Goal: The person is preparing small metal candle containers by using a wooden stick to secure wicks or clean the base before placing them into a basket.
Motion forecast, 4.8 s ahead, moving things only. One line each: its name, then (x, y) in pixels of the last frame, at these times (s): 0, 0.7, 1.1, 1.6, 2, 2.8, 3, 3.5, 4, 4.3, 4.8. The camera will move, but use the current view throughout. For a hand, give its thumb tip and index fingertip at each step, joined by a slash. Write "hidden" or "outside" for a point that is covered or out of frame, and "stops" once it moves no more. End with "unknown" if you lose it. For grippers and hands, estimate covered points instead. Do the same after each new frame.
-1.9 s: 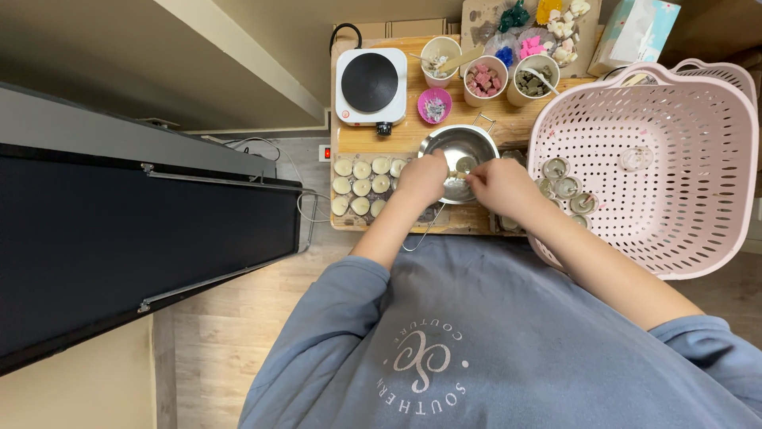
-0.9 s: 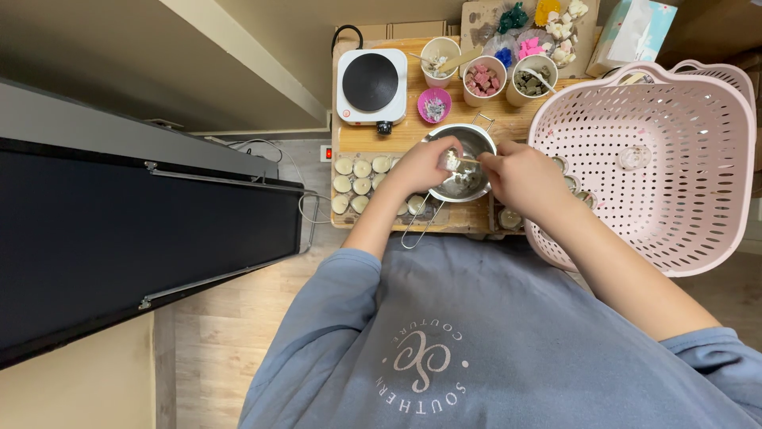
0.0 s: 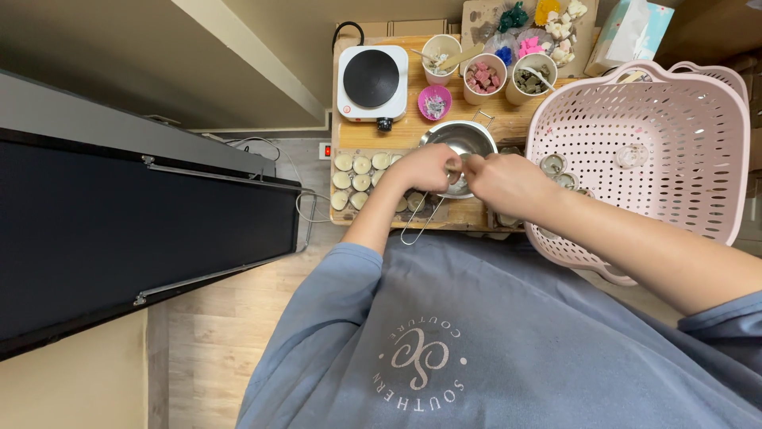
wooden craft stick: (458, 169) (467, 165) (469, 167) (478, 168) (473, 157) (469, 146) (557, 121) (691, 167) (701, 167) (693, 166) (631, 170)
small clear tealight cup: (454, 175) (455, 169) (454, 163) (430, 155) (431, 154) (428, 167) (475, 160) (617, 165) (612, 158) stops
small clear tealight cup: (551, 164) (551, 164) (551, 164) (551, 164) (551, 164) (551, 164) (551, 164) hidden hidden hidden (590, 155)
left hand: (439, 186)/(452, 178) (441, 183)/(457, 174) (451, 175)/(461, 160) (433, 169)/(442, 142) (442, 173)/(441, 142) (440, 177)/(431, 156) (482, 171)/(479, 141) (609, 183)/(618, 155) (534, 147)/(549, 132) (535, 145)/(546, 139) (585, 179)/(601, 142)
right hand: (480, 182)/(474, 169) (491, 181)/(472, 168) (488, 168)/(479, 173) (494, 182)/(490, 172) (486, 165)/(493, 164) (488, 171)/(488, 169) (569, 147)/(563, 139) (699, 194)/(681, 188) (711, 197)/(689, 190) (703, 196)/(680, 188) (655, 189)/(639, 196)

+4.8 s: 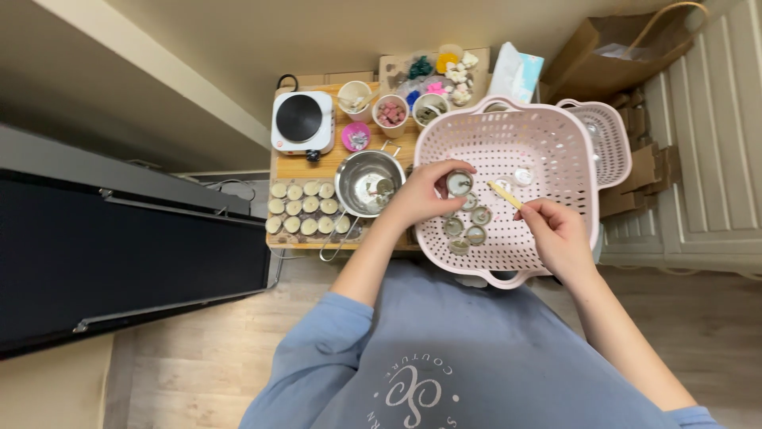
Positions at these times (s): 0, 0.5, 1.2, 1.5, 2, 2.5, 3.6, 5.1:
wooden craft stick: (506, 195) (398, 202) (371, 211) (373, 212) (377, 218) (382, 214) (376, 215) (398, 198)
small clear tealight cup: (458, 184) (386, 204) (370, 209) (369, 209) (370, 210) (376, 204) (376, 206) (382, 179)
left hand: (463, 204)/(471, 173) (400, 216)/(397, 194) (374, 215)/(376, 204) (374, 216)/(376, 206) (376, 217)/(377, 208) (379, 212)/(380, 200) (373, 223)/(381, 212) (370, 185)/(374, 178)
right hand: (527, 211)/(517, 218) (416, 208)/(417, 202) (379, 215)/(383, 216) (380, 217)/(386, 219) (383, 222)/(385, 225) (391, 218)/(389, 225) (380, 220)/(384, 220) (401, 219)/(401, 202)

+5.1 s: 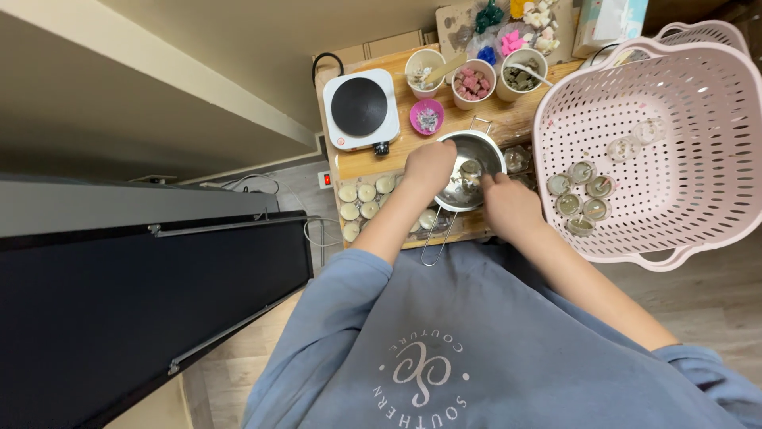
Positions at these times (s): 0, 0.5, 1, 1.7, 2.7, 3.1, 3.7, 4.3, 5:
wooden craft stick: (482, 174) (478, 171) (477, 166) (470, 180) (465, 183) (477, 172) (574, 143) (713, 154) (697, 152)
small clear tealight cup: (452, 153) (449, 151) (446, 149) (456, 172) (459, 175) (452, 174) (477, 163) (601, 123) (587, 150)
small clear tealight cup: (581, 173) (581, 173) (581, 173) (581, 173) (581, 173) (581, 173) (581, 173) (581, 173) (558, 170)
left hand: (441, 162)/(442, 152) (429, 167)/(433, 155) (433, 166)/(439, 153) (468, 182)/(469, 163) (467, 184)/(456, 162) (450, 185)/(450, 163) (496, 183)/(489, 157) (589, 152)/(604, 120) (565, 186)/(574, 159)
right hand: (491, 198)/(486, 178) (478, 177)/(492, 180) (473, 173)/(485, 178) (487, 189)/(482, 193) (475, 188)/(468, 197) (490, 182)/(486, 189) (587, 164)/(577, 171) (730, 173)/(712, 179) (714, 170)/(697, 179)

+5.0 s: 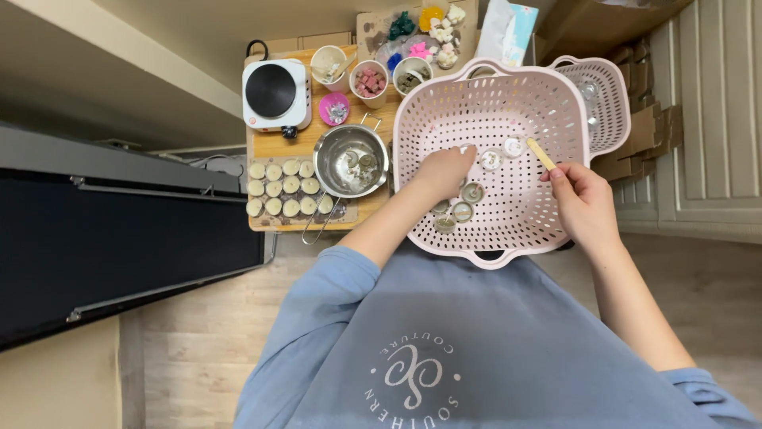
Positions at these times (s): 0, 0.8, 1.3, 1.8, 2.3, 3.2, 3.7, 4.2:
wooden craft stick: (542, 155) (475, 134) (392, 136) (407, 141) (354, 177) stops
small clear tealight cup: (425, 162) (387, 151) (331, 159) (337, 161) (349, 170) (350, 168) (355, 171) (352, 164)
left hand: (457, 184)/(465, 159) (403, 167)/(390, 138) (346, 168)/(338, 141) (353, 172)/(350, 157) (355, 179)/(356, 164) (349, 168)/(352, 157) (354, 170)/(357, 161) (356, 174)/(356, 164)
right hand: (554, 172)/(543, 180) (486, 153)/(478, 166) (404, 151)/(396, 160) (416, 156)/(410, 160) (364, 188)/(362, 195) (363, 186)/(354, 194) (363, 183)/(353, 192) (361, 180)/(360, 188)

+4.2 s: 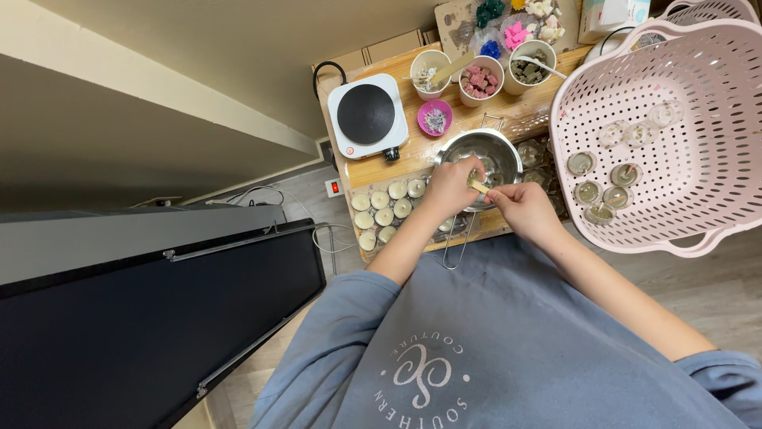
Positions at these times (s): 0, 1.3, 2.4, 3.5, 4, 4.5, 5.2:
left hand: (479, 188)/(479, 177) (477, 189)/(479, 179) (484, 193)/(470, 171) (466, 187)/(480, 169) (462, 198)/(474, 183) (460, 200)/(473, 185) (466, 196)/(476, 181)
right hand: (491, 194)/(486, 202) (488, 198)/(489, 207) (481, 183)/(481, 201) (495, 184)/(500, 186) (487, 192)/(487, 191) (483, 194)/(483, 192) (480, 188)/(479, 193)

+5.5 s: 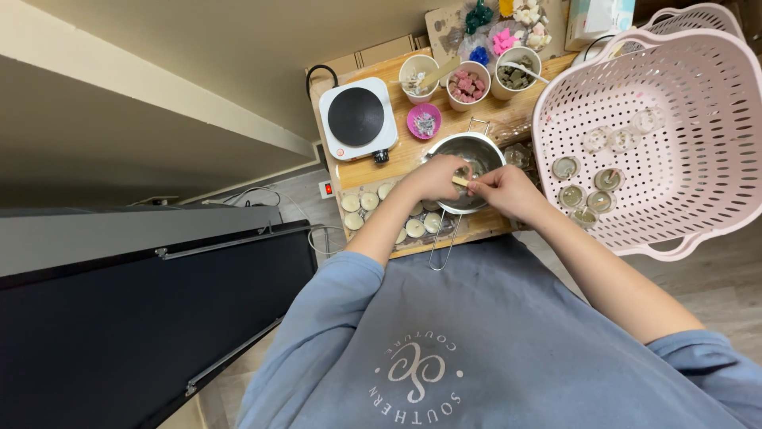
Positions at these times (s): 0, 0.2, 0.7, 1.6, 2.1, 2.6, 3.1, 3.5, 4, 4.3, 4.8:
wooden craft stick: (461, 181) (467, 181) (470, 175) (467, 176) (465, 172) (475, 173) (478, 170) (472, 159) (467, 175) (484, 181) (489, 195)
small clear tealight cup: (460, 178) (461, 177) (461, 169) (464, 173) (461, 173) (459, 164) (450, 161) (452, 163) (457, 170) (450, 171) (449, 170)
left hand: (458, 195)/(468, 179) (457, 188)/(462, 178) (470, 189)/(468, 164) (480, 180)/(467, 164) (463, 191)/(471, 170) (444, 179)/(450, 165) (449, 178)/(457, 154) (450, 178)/(466, 157) (448, 176)/(463, 159) (448, 187)/(446, 159) (460, 183)/(451, 156)
right hand: (472, 186)/(473, 193) (476, 188)/(477, 190) (482, 187)/(483, 186) (480, 183)/(476, 195) (480, 175)/(479, 174) (480, 182)/(484, 179) (493, 179)/(499, 177) (489, 171)/(497, 171) (488, 179)/(483, 183) (490, 198)/(491, 195) (508, 217)/(513, 221)

